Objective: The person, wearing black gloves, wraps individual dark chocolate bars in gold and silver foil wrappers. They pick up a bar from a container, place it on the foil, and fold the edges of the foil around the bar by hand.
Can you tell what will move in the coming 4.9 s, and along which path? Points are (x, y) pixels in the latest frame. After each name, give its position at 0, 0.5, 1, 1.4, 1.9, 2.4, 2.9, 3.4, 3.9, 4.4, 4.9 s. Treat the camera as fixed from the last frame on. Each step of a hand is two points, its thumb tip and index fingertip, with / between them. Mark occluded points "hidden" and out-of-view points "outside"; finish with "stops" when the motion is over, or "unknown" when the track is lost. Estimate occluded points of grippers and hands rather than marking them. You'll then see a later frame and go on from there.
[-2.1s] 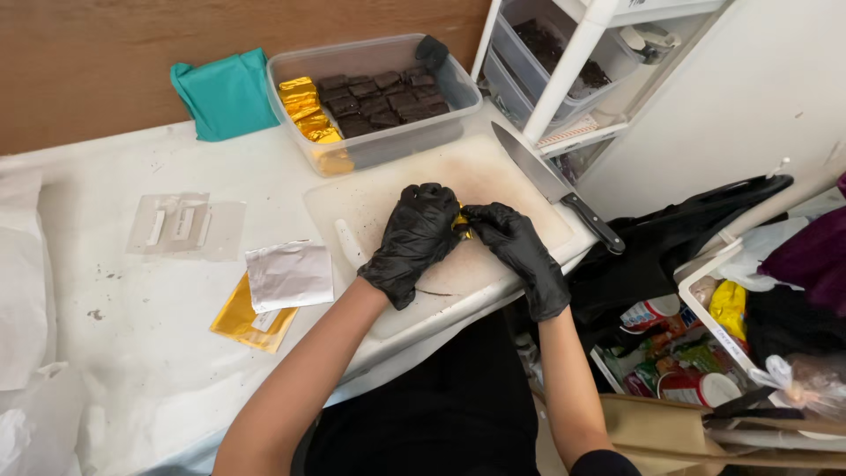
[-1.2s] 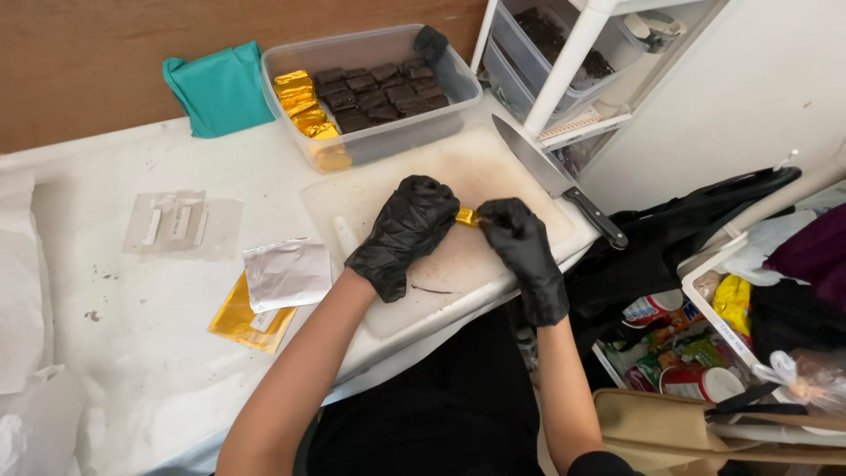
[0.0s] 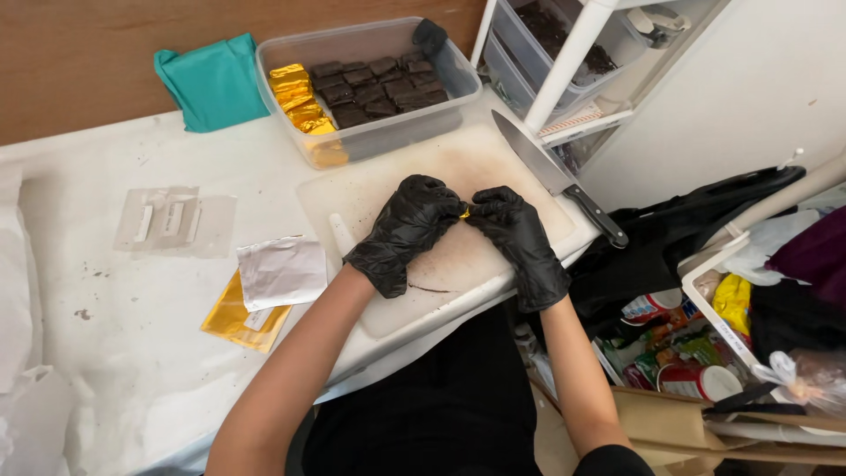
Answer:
gold-wrapped chocolate bar: (465, 212) (464, 214) (464, 213) (468, 214) (466, 211) (454, 208) (446, 204) (455, 208) stops
left hand: (467, 222)/(466, 202) (459, 221)/(460, 205) (467, 220)/(465, 199) (477, 222)/(472, 196) (458, 224)/(457, 189) (459, 218)/(463, 182) (460, 218)/(463, 177) (461, 215)/(463, 172) (439, 223)/(456, 188) (446, 232)/(456, 198) (447, 230)/(457, 194)
right hand: (469, 223)/(472, 213) (470, 211)/(468, 200) (472, 210)/(473, 201) (486, 220)/(491, 209) (475, 207)/(475, 197) (484, 213)/(465, 205) (484, 220)/(448, 205) (478, 217)/(466, 198) (476, 218)/(466, 205) (466, 214)/(465, 201) (464, 214)/(465, 206)

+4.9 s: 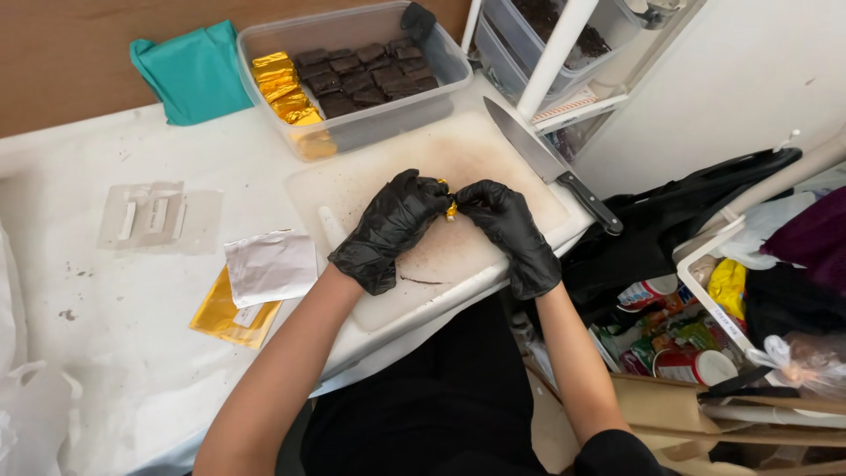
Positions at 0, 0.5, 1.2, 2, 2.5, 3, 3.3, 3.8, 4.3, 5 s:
gold-wrapped chocolate bar: (449, 204) (450, 198) (442, 177) (441, 182) (441, 184) (441, 189) (439, 188) (438, 186) (441, 187) (449, 185)
left hand: (439, 223)/(448, 186) (439, 215)/(447, 181) (449, 170)/(433, 149) (449, 182)/(437, 161) (450, 183)/(441, 161) (447, 185)/(437, 162) (449, 181)/(439, 159) (446, 174)/(434, 153) (447, 200)/(442, 175) (444, 191)/(446, 165)
right hand: (455, 205)/(457, 198) (458, 198)/(457, 189) (442, 172)/(451, 157) (444, 177)/(456, 160) (443, 179)/(451, 164) (441, 178)/(449, 166) (442, 175)/(449, 166) (444, 172)/(448, 165) (444, 173)/(450, 158) (459, 169)/(462, 151)

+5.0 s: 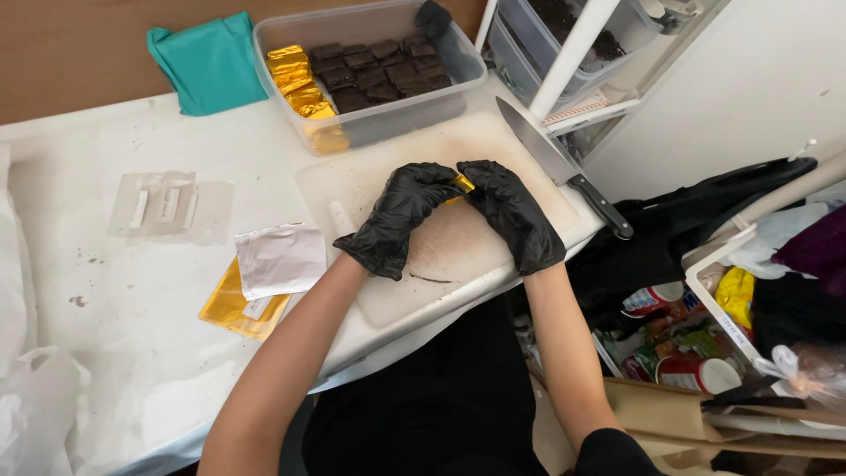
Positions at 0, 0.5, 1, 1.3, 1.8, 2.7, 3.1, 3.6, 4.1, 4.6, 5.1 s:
gold-wrapped chocolate bar: (461, 185) (464, 188) (465, 173) (468, 174) (471, 173) (457, 172) (452, 175) (449, 177) (356, 84) (308, 98) hidden
left hand: (457, 191)/(459, 165) (456, 190)/(462, 165) (464, 182)/(464, 152) (459, 172)/(457, 145) (472, 183)/(459, 149) (467, 169)/(448, 144) (465, 183)/(451, 150) (436, 181)/(433, 149) (262, 87)/(264, 67) (279, 86)/(264, 73) (272, 190)/(275, 186)
right hand: (473, 169)/(476, 151) (497, 152)/(498, 139) (460, 170)/(466, 168) (477, 172)/(484, 160) (489, 171)/(489, 163) (467, 179)/(473, 155) (456, 191)/(460, 168) (457, 195)/(466, 163) (382, 88)/(393, 86) (314, 104)/(313, 86) (307, 247)/(292, 223)

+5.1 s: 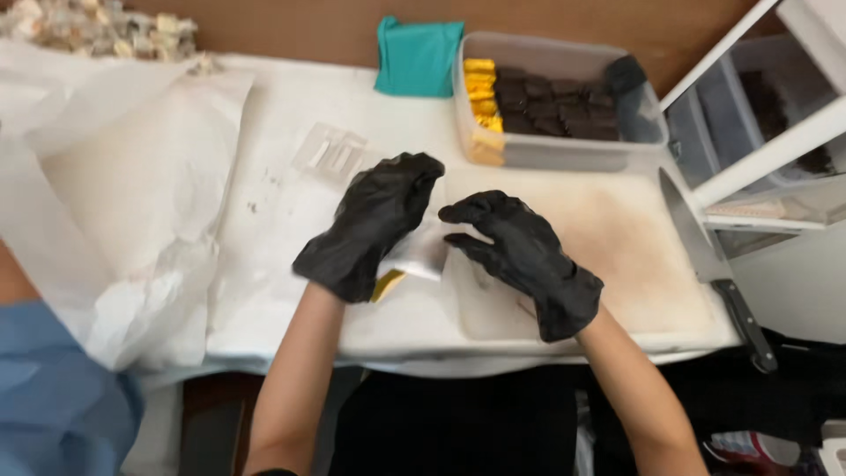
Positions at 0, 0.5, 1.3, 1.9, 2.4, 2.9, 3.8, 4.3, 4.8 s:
silver and gold foil wrapper: hidden hidden hidden hidden hidden (431, 259) (435, 262) (501, 236) (606, 264)
stack of silver foil sheets: (416, 251) (416, 251) (413, 237) (420, 237) (422, 241) (420, 237) (430, 244) (423, 244) (457, 250)
left hand: (436, 179)/(437, 175) (398, 267)/(400, 233) (426, 287)/(423, 251) (424, 268)/(428, 259) (426, 264)/(422, 242) (412, 258)/(415, 243) (410, 249)/(408, 237) (400, 260)/(408, 242) (457, 262)/(483, 242)
right hand: (448, 240)/(443, 213) (436, 274)/(430, 250) (443, 252)/(446, 217) (432, 281)/(431, 236) (433, 280)/(441, 231) (445, 259)/(447, 235) (459, 249)/(472, 238) (531, 241)/(543, 235) (617, 295)/(622, 291)

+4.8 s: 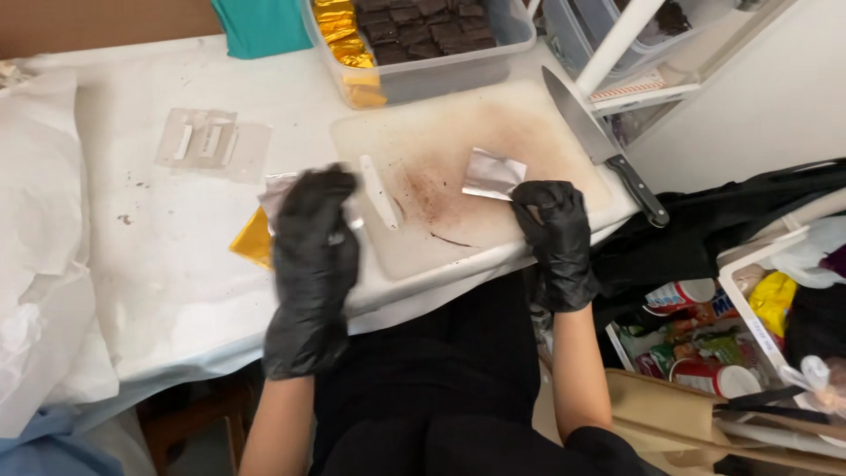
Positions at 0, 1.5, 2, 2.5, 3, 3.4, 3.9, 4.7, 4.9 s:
left hand: (339, 213)/(355, 186) (474, 190)/(484, 186) (468, 189)/(477, 186) (439, 149)/(463, 146) (480, 196)/(501, 166) (480, 195)/(486, 166) (501, 150)/(495, 119) (460, 91)/(434, 77) (456, 91)/(426, 74)
right hand: (514, 201)/(517, 197) (528, 199)/(515, 181) (537, 207)/(523, 184) (507, 191)/(494, 167) (504, 206)/(492, 183) (538, 202)/(513, 189) (534, 138)/(524, 121) (420, 17)/(425, 2) (430, 26)/(433, 12)

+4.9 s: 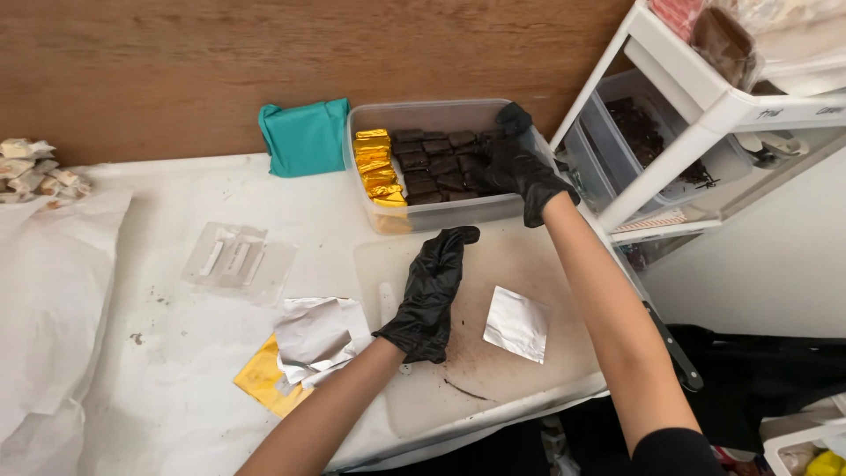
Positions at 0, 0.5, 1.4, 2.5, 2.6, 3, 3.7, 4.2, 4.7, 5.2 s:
dark chocolate bar: hidden hidden (519, 148) (521, 338) (520, 339) (516, 338) (518, 328) stops
left hand: (483, 245)/(454, 217) (483, 244)/(456, 220) (478, 237)/(475, 231) (513, 308)/(512, 268) (512, 306)/(508, 264) (507, 298)/(501, 273) (510, 301)/(507, 273) (502, 311)/(510, 298) (527, 304)/(510, 270) (526, 323)/(519, 293)
right hand: (461, 171)/(465, 156) (472, 169)/(473, 157) (507, 157)/(506, 149) (515, 348)/(528, 318) (528, 337)/(537, 320) (517, 347)/(524, 327) (526, 330)/(544, 303) (514, 314)/(535, 285) (517, 325)/(527, 292) (522, 337)/(528, 292)

